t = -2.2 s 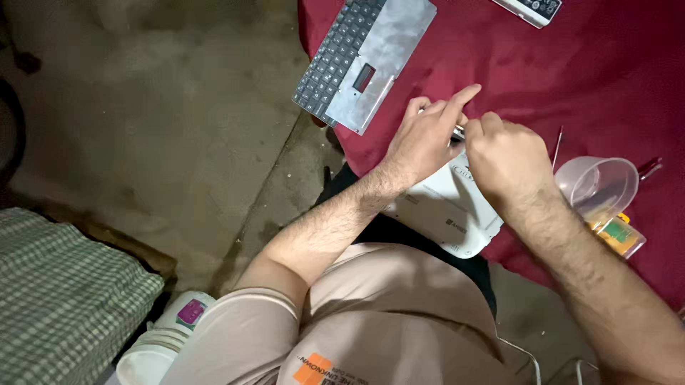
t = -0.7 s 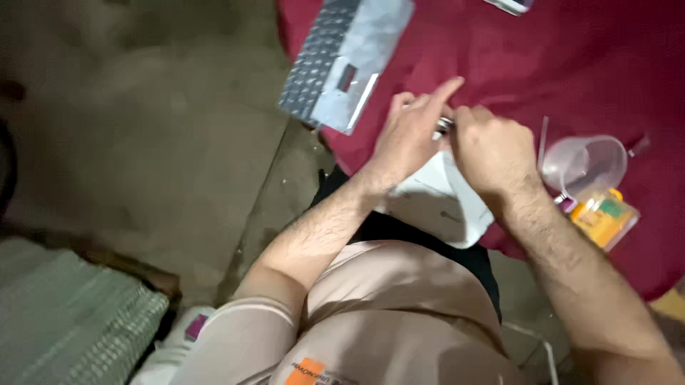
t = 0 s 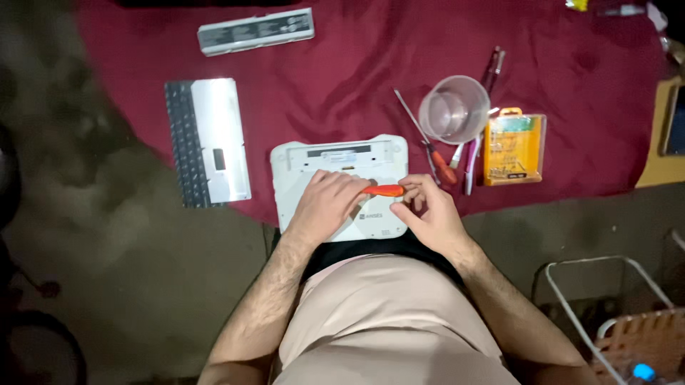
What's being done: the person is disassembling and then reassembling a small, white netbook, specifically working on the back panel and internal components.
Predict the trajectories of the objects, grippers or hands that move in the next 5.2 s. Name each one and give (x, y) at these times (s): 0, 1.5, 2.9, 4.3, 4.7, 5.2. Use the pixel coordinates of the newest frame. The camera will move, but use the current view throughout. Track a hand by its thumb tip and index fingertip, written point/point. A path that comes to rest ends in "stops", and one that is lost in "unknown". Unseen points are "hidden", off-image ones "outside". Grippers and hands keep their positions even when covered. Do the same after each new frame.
small orange precision screwdriver: (379, 190) (347, 108) stops
long red-handled screwdriver: (429, 147) (505, 127) (498, 123) (415, 165) stops
left hand: (370, 195)/(370, 184) (383, 181)/(379, 184) (385, 179)/(381, 182) (343, 179)/(335, 178) stops
right hand: (395, 206)/(402, 182) (512, 124)/(547, 130) (508, 118)/(538, 121) (436, 162)/(449, 161) stops

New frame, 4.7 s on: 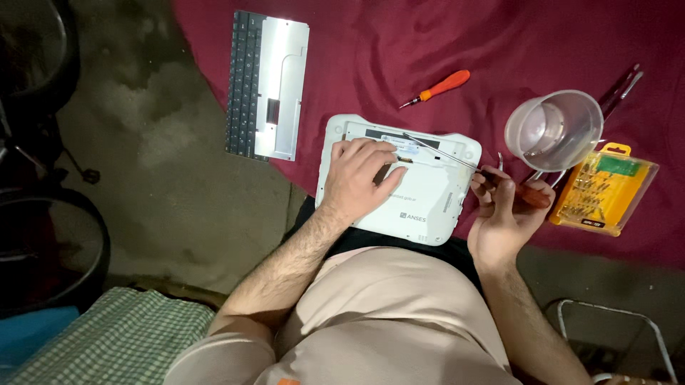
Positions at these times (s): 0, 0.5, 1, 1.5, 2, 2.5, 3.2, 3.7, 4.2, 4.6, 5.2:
long red-handled screwdriver: (484, 173) (481, 173) (482, 172) (483, 176) (480, 182) (468, 192) (470, 197) (474, 172) (456, 164) (442, 174) (443, 172)
left hand: (404, 167)/(395, 161) (406, 167)/(397, 159) (407, 168)/(398, 160) (411, 170)/(399, 158) stops
right hand: (511, 180)/(527, 185) (508, 181)/(522, 183) (508, 180)/(523, 181) (507, 185)/(526, 190) (495, 189)/(518, 197) (471, 207)/(500, 210) (474, 210)/(501, 216) (479, 174)/(480, 168) (447, 165)/(479, 168) (438, 167)/(466, 211) (441, 173)/(466, 215)

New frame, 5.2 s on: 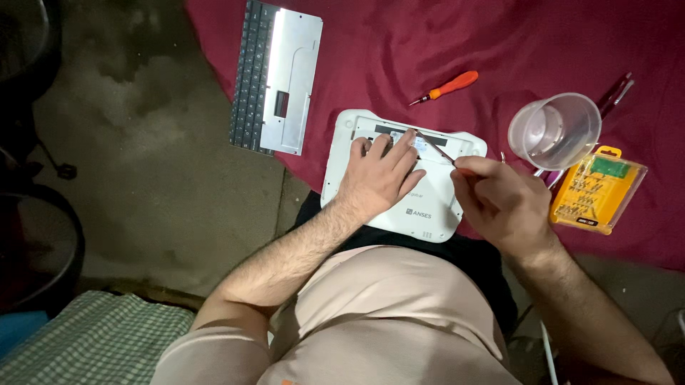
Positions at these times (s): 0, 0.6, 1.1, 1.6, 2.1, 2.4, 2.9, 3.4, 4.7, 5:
long red-handled screwdriver: (458, 166) (478, 156) (467, 169) (462, 173) (465, 157) (463, 161) (450, 148) (437, 147) (412, 143) (409, 143)
left hand: (424, 169)/(411, 152) (424, 170)/(408, 154) (424, 171)/(410, 151) (424, 171)/(409, 152) (423, 172)/(406, 155) (423, 171)/(406, 154) (420, 173)/(405, 155) (429, 156)/(423, 101) (429, 147)/(419, 153) (430, 162)/(444, 137)
right hand: (456, 167)/(480, 208) (486, 170)/(498, 160) (487, 171)/(479, 175) (489, 172)/(478, 187) (505, 164)/(488, 157) (488, 154)/(494, 172) (509, 145)/(494, 166) (500, 149)/(488, 178) (444, 134)/(446, 145) (445, 138)/(445, 153)

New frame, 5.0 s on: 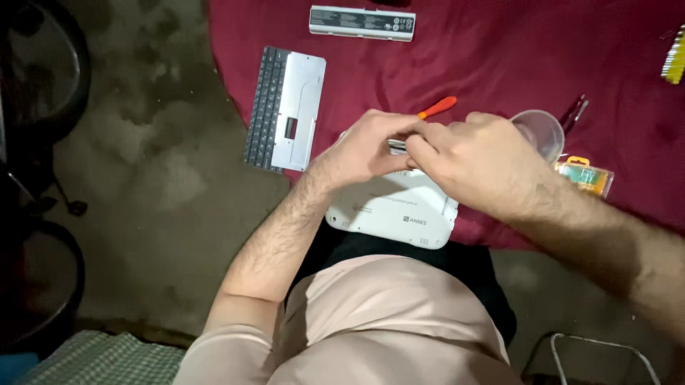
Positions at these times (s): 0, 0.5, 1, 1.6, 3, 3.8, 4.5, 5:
long red-handled screwdriver: (406, 147) (402, 146) (398, 146) (400, 145) (401, 147) (520, 261) (578, 183) (580, 178)
left hand: (424, 163)/(434, 140) (425, 162)/(424, 156) (419, 156)/(431, 138) (422, 155)/(439, 99) (418, 154)/(437, 111) (427, 218)/(434, 220) (431, 216)/(437, 212) (417, 223)/(427, 221)
right hand: (435, 141)/(436, 153) (416, 152)/(417, 133) (416, 153)/(414, 132) (409, 148)/(418, 133) (428, 145)/(427, 143) (556, 272)/(548, 270) (600, 197)/(604, 198) (604, 191)/(607, 192)

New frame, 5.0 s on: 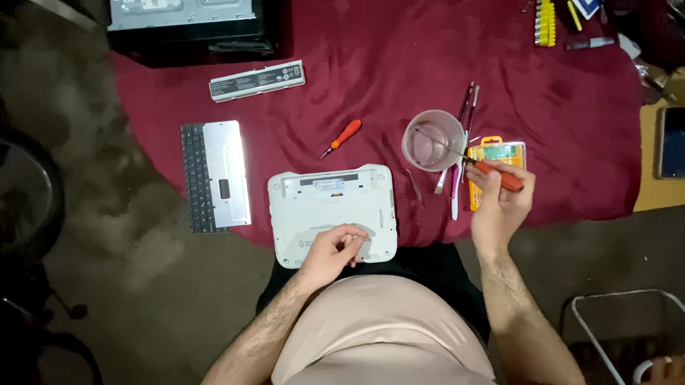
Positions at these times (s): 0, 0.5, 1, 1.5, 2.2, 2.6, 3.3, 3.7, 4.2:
long red-handled screwdriver: (474, 163) (455, 202) (426, 202) (424, 199) (422, 198) (422, 198) (422, 197) (425, 201) (423, 203)
left hand: (359, 242)/(367, 238) (360, 221)/(353, 220) (369, 211)/(358, 188) (368, 209)/(354, 185) (369, 203)/(353, 183) stops
right hand: (496, 168)/(501, 168) (476, 203)/(495, 203) (449, 205)/(459, 202) (446, 203)/(455, 202) (445, 202)/(455, 202) (446, 203)/(455, 201) (445, 201)/(456, 202) (449, 207)/(463, 209) (444, 211)/(463, 211)

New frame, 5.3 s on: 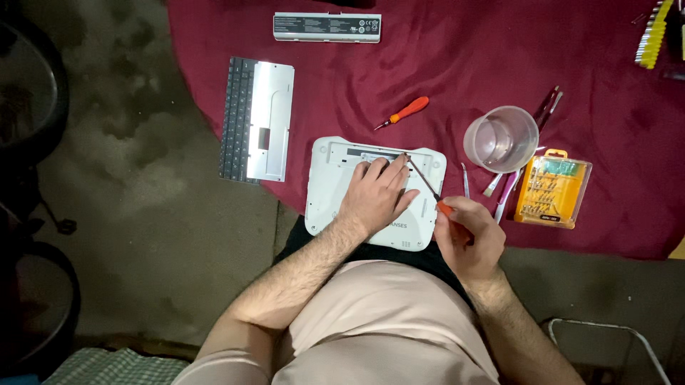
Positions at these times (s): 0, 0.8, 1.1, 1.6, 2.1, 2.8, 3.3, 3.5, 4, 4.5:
long red-handled screwdriver: (441, 201) (467, 196) (466, 197) (467, 201) (476, 198) (475, 198) (476, 200) (475, 203) (480, 215) (479, 210)
right hand: (439, 211)/(449, 213) (478, 202)/(494, 204) (480, 204)/(496, 207) (479, 205)/(497, 207) (499, 200)/(514, 210) (498, 204)/(515, 211) (500, 210)/(518, 215) (496, 212)/(513, 219) (499, 224)/(518, 232) (500, 223)/(516, 228)

